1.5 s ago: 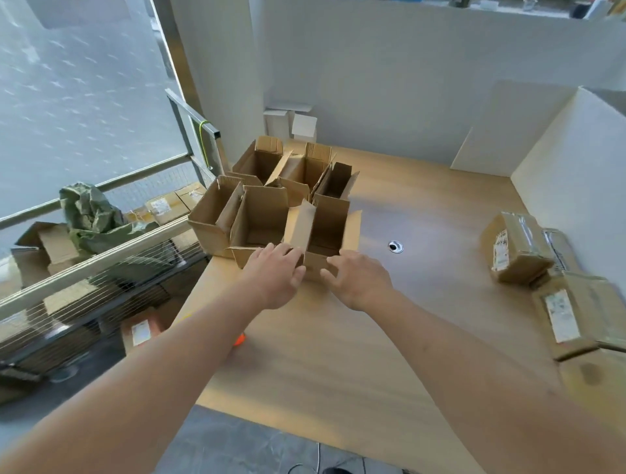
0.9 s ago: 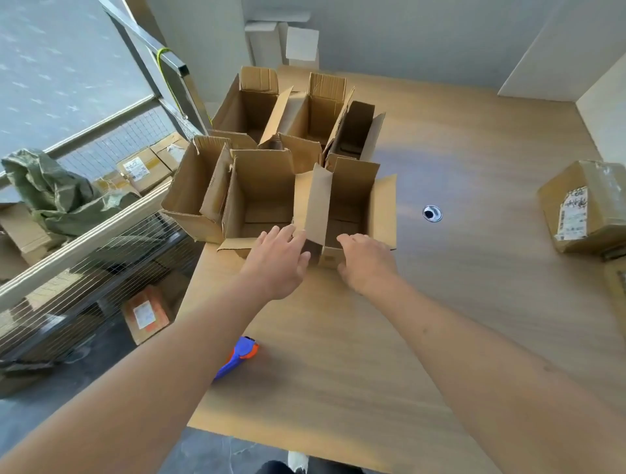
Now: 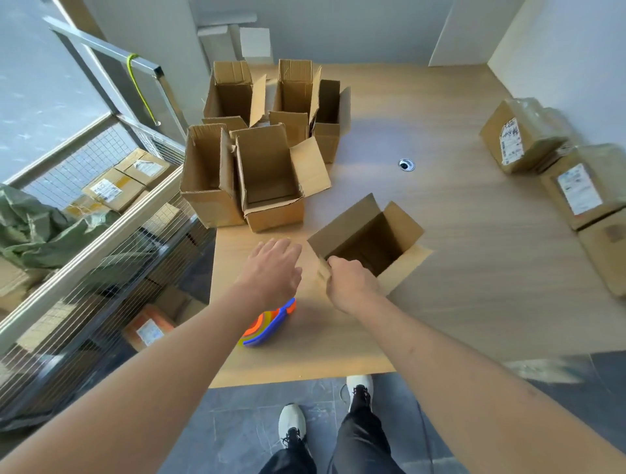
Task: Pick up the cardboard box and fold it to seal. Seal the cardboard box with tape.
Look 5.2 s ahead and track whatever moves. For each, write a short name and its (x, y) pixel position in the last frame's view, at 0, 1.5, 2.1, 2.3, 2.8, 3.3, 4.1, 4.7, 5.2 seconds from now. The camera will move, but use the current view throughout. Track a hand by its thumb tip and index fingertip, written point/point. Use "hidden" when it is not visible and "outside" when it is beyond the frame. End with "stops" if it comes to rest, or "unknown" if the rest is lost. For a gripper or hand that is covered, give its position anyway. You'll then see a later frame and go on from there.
small cardboard box with white labels: (372, 248) (348, 270) (346, 270) (346, 273) (343, 276) (344, 277) (345, 279) stops
blue and orange tape dispenser with yellow roll: (262, 324) (262, 324) (262, 324) (262, 324) (262, 324) (260, 313) (335, 264) (337, 263) (341, 261)
left hand: (300, 266)/(299, 245) (345, 285)/(324, 269) (343, 285)/(317, 253) (344, 285)/(312, 250) (297, 285)/(279, 263) (270, 336)/(261, 286) (322, 295)/(341, 239) (319, 297)/(340, 236) (345, 284)/(347, 236)
right hand: (335, 278)/(329, 274) (377, 267)/(379, 260) (375, 275)/(382, 213) (370, 274)/(379, 213) (371, 271)/(362, 252) (369, 273)/(362, 255) (380, 278)/(370, 256) (373, 261)/(358, 239) (362, 259)/(359, 259)

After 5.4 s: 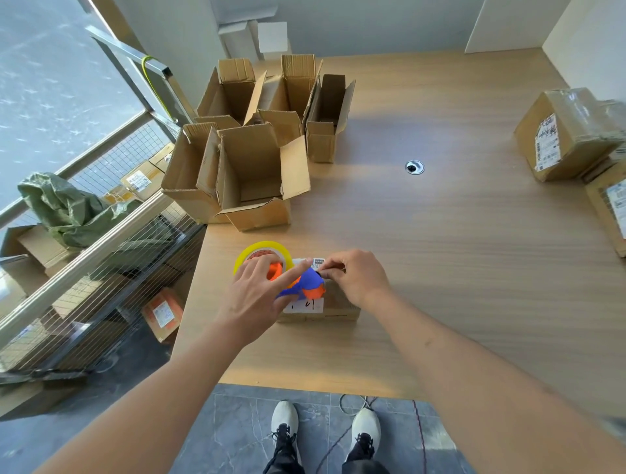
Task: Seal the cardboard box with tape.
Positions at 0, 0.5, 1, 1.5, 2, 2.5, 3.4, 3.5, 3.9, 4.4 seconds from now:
small cardboard box with white labels: (316, 291) (316, 291) (316, 291) (316, 291) (317, 287) (316, 290) (307, 291) stops
blue and orange tape dispenser with yellow roll: (278, 274) (275, 278) (281, 278) (287, 276) (284, 274) (272, 276) (201, 297) (202, 297) (198, 299) (194, 303)
left hand: (293, 295)/(304, 256) (277, 295)/(306, 267) (283, 298)/(311, 267) (288, 295)/(312, 268) (290, 295)/(313, 265) (297, 290)/(318, 264) (228, 279)/(244, 272) (228, 280)/(244, 272) (229, 281)/(245, 272) (225, 285)/(243, 274)
right hand: (323, 271)/(320, 273) (372, 281)/(367, 284) (373, 282)/(373, 287) (356, 282)/(371, 276) (366, 273)/(358, 274) (356, 274)/(363, 264) (352, 274)/(362, 268) (349, 276)/(370, 265) (308, 274)/(340, 258) (268, 279)/(333, 262)

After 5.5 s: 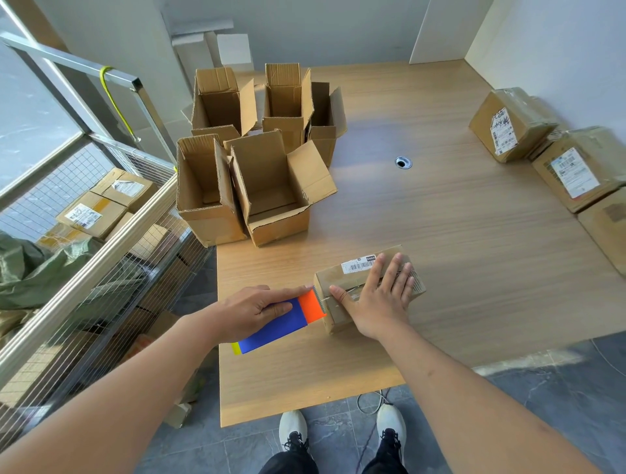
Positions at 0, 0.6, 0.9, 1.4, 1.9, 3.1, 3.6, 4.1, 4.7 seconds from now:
small cardboard box with white labels: (367, 289) (366, 288) (367, 288) (367, 289) (354, 291) (363, 295) stops
blue and orange tape dispenser with yellow roll: (278, 322) (272, 325) (267, 323) (264, 311) (283, 306) (361, 317) (351, 346) (300, 363) (302, 351)
left hand: (289, 300)/(309, 282) (292, 301)/(308, 286) (293, 297)/(307, 291) (277, 294)/(286, 265) (283, 307)/(288, 261) (351, 322)/(377, 277) (348, 323)/(371, 294) (307, 334)/(329, 314) (313, 323)/(330, 307)
right hand: (332, 284)/(385, 255) (332, 284)/(385, 255) (332, 284)/(386, 255) (319, 295)/(384, 253) (363, 340)/(337, 266) (385, 277)/(377, 281) (388, 306)/(390, 309) (405, 318)/(405, 321) (397, 317)/(399, 307)

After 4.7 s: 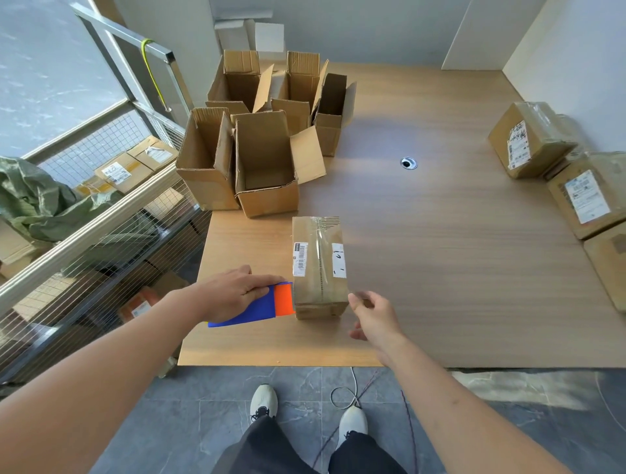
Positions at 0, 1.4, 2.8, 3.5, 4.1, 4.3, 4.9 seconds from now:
blue and orange tape dispenser with yellow roll: (251, 305) (242, 323) (235, 273) (238, 270) (251, 280) (258, 284) (267, 304)
left hand: (267, 282)/(287, 273) (252, 303)/(271, 288) (238, 274)/(248, 234) (235, 284)/(257, 251) (246, 294)/(271, 259) (253, 297)/(279, 258) (275, 287)/(299, 262)
right hand: (351, 296)/(359, 291) (303, 304)/(307, 264) (277, 271)/(314, 247) (305, 275)/(291, 270) (280, 274)/(281, 273) (287, 273)/(288, 273) (316, 283)/(313, 287)

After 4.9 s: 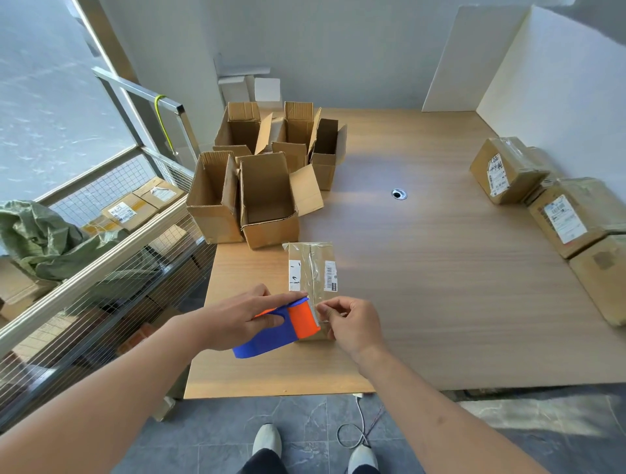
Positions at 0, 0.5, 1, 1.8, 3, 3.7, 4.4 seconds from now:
blue and orange tape dispenser with yellow roll: (276, 327) (280, 331) (257, 333) (249, 328) (233, 337) (249, 338) (245, 302)
left hand: (282, 312)/(304, 287) (296, 318)/(311, 285) (277, 318)/(295, 291) (274, 313)/(292, 292) (254, 317)/(269, 297) (272, 313)/(282, 301) (251, 289)/(257, 266)
right hand: (320, 307)/(317, 311) (324, 307)/(321, 313) (351, 309)/(347, 314) (344, 312)/(343, 310) (291, 319)/(294, 286) (283, 311)/(302, 283) (314, 326)/(314, 290)

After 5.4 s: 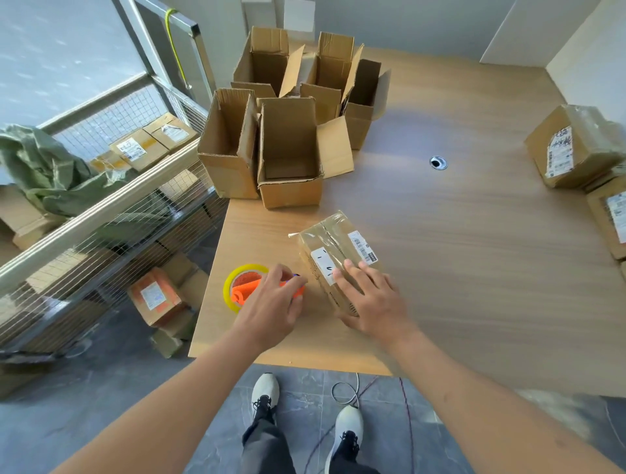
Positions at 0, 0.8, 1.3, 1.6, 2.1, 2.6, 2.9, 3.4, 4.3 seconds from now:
small cardboard box with white labels: (340, 262) (362, 260) (361, 258) (362, 259) (365, 259) (368, 260) (374, 261) (376, 257) (387, 254)
left hand: (299, 297)/(305, 282) (362, 312)/(356, 280) (355, 311)/(350, 289) (349, 319)/(350, 289) (349, 319)/(352, 288) (355, 318)/(354, 289) (360, 321)/(364, 284) (341, 306)/(367, 277) (349, 282)/(353, 256)
right hand: (336, 327)/(340, 279) (351, 315)/(359, 264) (369, 311)/(361, 275) (379, 309)/(368, 274) (396, 309)/(383, 283) (403, 302)/(390, 271) (388, 304)/(385, 261) (355, 309)/(385, 263) (421, 274)/(392, 246)

